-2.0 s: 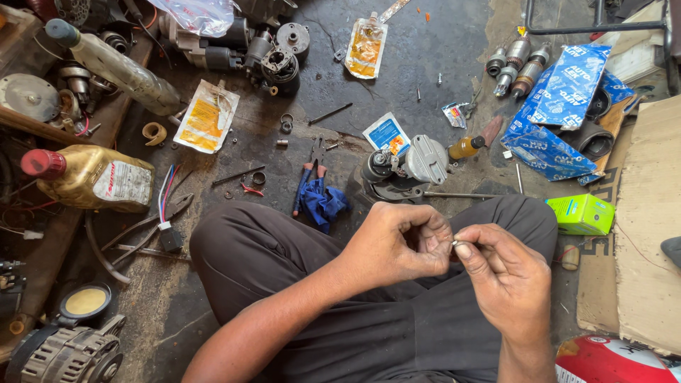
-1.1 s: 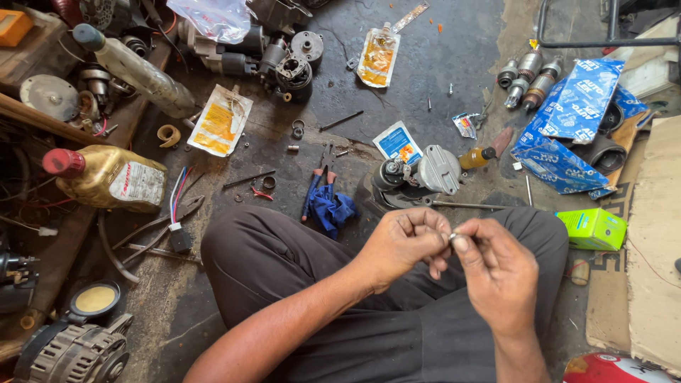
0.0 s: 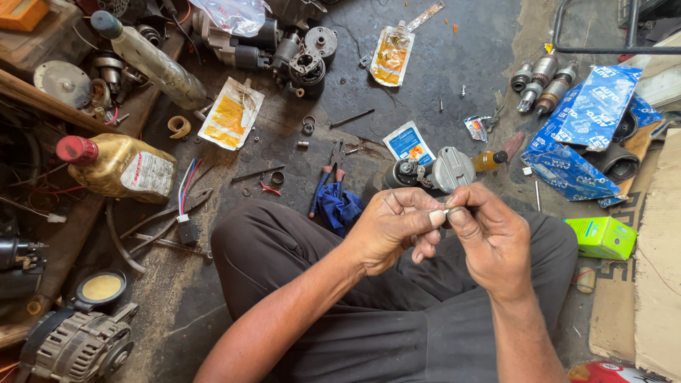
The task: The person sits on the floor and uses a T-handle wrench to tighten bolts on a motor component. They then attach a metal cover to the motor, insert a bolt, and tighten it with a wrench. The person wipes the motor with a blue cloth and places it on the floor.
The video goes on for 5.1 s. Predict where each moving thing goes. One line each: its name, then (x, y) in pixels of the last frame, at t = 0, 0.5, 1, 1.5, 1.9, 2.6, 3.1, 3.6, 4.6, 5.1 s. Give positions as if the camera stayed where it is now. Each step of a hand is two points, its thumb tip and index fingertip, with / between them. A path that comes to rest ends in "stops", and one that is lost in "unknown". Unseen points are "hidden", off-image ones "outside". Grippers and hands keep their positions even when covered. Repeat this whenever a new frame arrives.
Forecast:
starter motor with silver end cover: (434, 176) (434, 176) (434, 176) (420, 182) (432, 179) (440, 181) stops
small metal nut: (447, 212) (442, 208) (425, 167) hidden hidden hidden hidden hidden hidden hidden
left hand: (436, 213)/(437, 213) (432, 209)/(432, 209) (393, 164)/(380, 150) (418, 178)/(415, 161) (419, 176)/(422, 163) (423, 176)/(423, 163) (425, 175)/(426, 162) (426, 175)/(424, 159) (419, 169)/(417, 152) (408, 191)/(422, 149)
right hand: (453, 214)/(449, 205) (449, 210)/(446, 200) (427, 169)/(428, 160) (445, 159)/(444, 147) (475, 228)/(482, 220) (439, 249)/(441, 241) (425, 246)/(431, 246) (427, 250)/(432, 229) (548, 262)/(538, 249) (558, 316)/(559, 311)

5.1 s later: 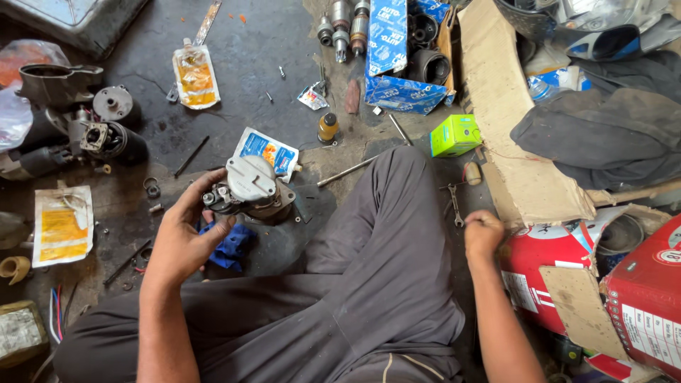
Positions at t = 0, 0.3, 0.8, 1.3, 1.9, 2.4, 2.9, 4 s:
short open-ended spanner: (455, 205) (451, 203) (458, 204) (296, 207) (263, 227) (248, 228) (230, 233) (251, 223)
left hand: (233, 218)/(222, 174) (262, 223)/(227, 200) (280, 215)/(248, 215) (280, 217)/(246, 214) (284, 215)/(249, 212) (282, 216)/(253, 212) (282, 217)/(256, 213) (281, 219)/(250, 216)
right hand: (473, 220)/(471, 216) (452, 215)/(461, 212) (468, 216)/(472, 197) (320, 204)/(315, 195) (290, 220)/(290, 207) (298, 214)/(289, 201) (282, 207)/(265, 200) (285, 203)/(286, 196)

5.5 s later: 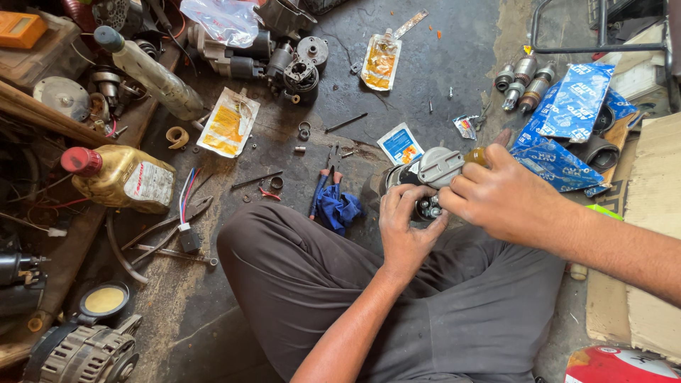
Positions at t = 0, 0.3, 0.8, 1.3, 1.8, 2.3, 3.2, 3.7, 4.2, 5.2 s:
starter motor with silver end cover: (428, 180) (428, 180) (429, 181) (429, 181) (428, 180) (429, 180) (426, 181) (427, 181) (429, 178) (414, 185)
long ring spanner: (176, 254) (176, 254) (176, 254) (176, 254) (176, 254) (176, 254) (176, 254) (176, 254) (176, 254) (157, 271)
left hand: (446, 213)/(429, 194) (447, 211)/(429, 194) (447, 211)/(428, 194) (447, 211)/(430, 195) (448, 211)/(428, 195) (447, 211)/(430, 195) (448, 213)/(431, 197) (447, 211)/(427, 195) (446, 210)/(427, 194) (196, 246)/(171, 259)
right hand: (464, 207)/(455, 197) (458, 204)/(453, 191) (465, 205)/(454, 195) (470, 204)/(448, 192) (453, 201)/(453, 193) (471, 202)/(448, 192) (469, 208)/(451, 195) (458, 201)/(455, 193) (467, 206)/(448, 189) (462, 190)/(457, 187)

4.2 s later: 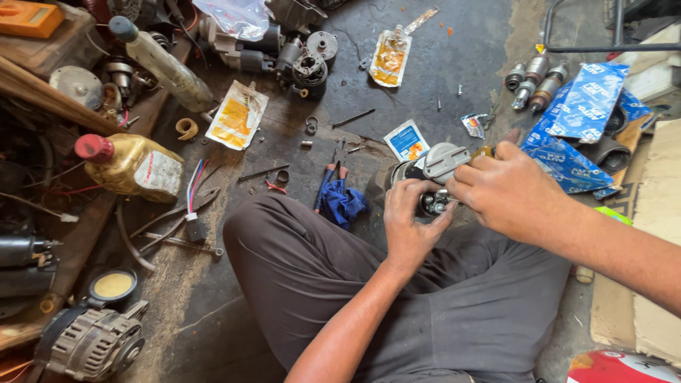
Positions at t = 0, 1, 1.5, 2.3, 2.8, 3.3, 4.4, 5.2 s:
starter motor with silver end cover: (436, 174) (421, 181) (421, 181) (421, 181) (421, 181) (422, 185) (427, 182) (429, 188)
short open-ended spanner: (449, 197) (445, 203) (448, 215) (448, 215) (448, 215) (448, 215) (448, 215) hidden
long ring spanner: (183, 243) (167, 256) (157, 269) (526, 240) (516, 205) (486, 188) (473, 230) (482, 219)
left hand: (452, 206)/(434, 189) (204, 235)/(180, 247) (181, 274)/(167, 288) (444, 237)/(454, 256) (447, 225)/(419, 192) (439, 214)/(434, 198) (434, 210)/(436, 191) (441, 209)/(417, 193)
right hand: (473, 202)/(454, 186) (469, 189)/(465, 186) (486, 230)/(470, 229) (515, 253)/(504, 238) (524, 205)/(506, 202) (496, 186)/(479, 187) (490, 239)/(475, 228) (503, 233)/(493, 211)

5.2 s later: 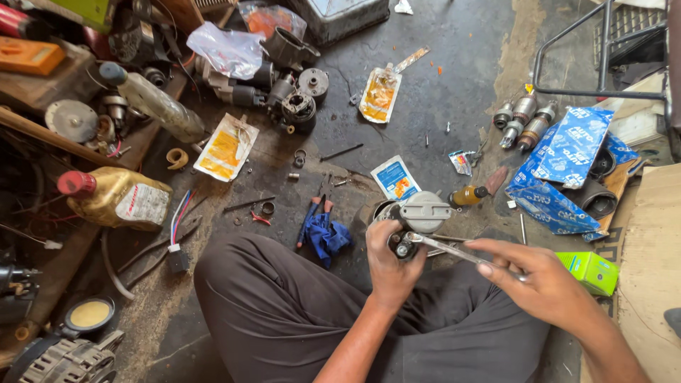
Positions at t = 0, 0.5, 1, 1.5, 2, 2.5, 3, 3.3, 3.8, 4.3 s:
long ring spanner: (466, 256) (461, 252) (439, 307) (465, 253) (459, 284) (464, 253) (461, 281) (464, 262) (462, 268) (459, 242)
right hand: (488, 272)/(479, 247) (476, 261)/(479, 263) (446, 297)/(445, 323) (467, 255)/(490, 267) (454, 272)/(455, 297) (455, 254)/(466, 260) (448, 262)/(458, 290) (458, 259)/(472, 284) (447, 258)/(454, 282) (451, 247)/(461, 253)

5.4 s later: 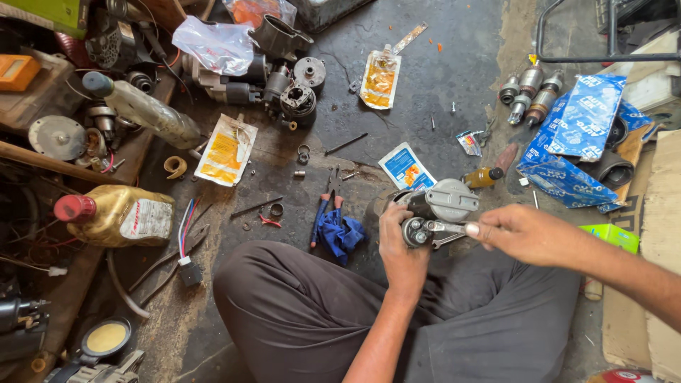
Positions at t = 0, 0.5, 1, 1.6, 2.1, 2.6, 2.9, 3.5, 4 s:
long ring spanner: (479, 231) (479, 242) (475, 262) (444, 240) stops
thin dark metal rod tool: (346, 144) (346, 144) (346, 144) (346, 144) (352, 146) (475, 163) (464, 179) (415, 183) (418, 183)
left hand: (427, 228)/(408, 212) (425, 227)/(408, 213) (426, 222)/(406, 207) (435, 224)/(419, 188) (422, 232)/(422, 185) (433, 226)/(420, 182) (437, 230)/(397, 178) (428, 231)/(401, 183) (428, 232)/(404, 183)
right hand: (472, 230)/(486, 248) (467, 235)/(484, 260) (467, 263)/(482, 270) (439, 167)/(447, 166) (370, 145)/(351, 129) (458, 177)/(504, 132) (454, 190)/(484, 160) (446, 198)/(438, 182) (446, 199)/(442, 183)

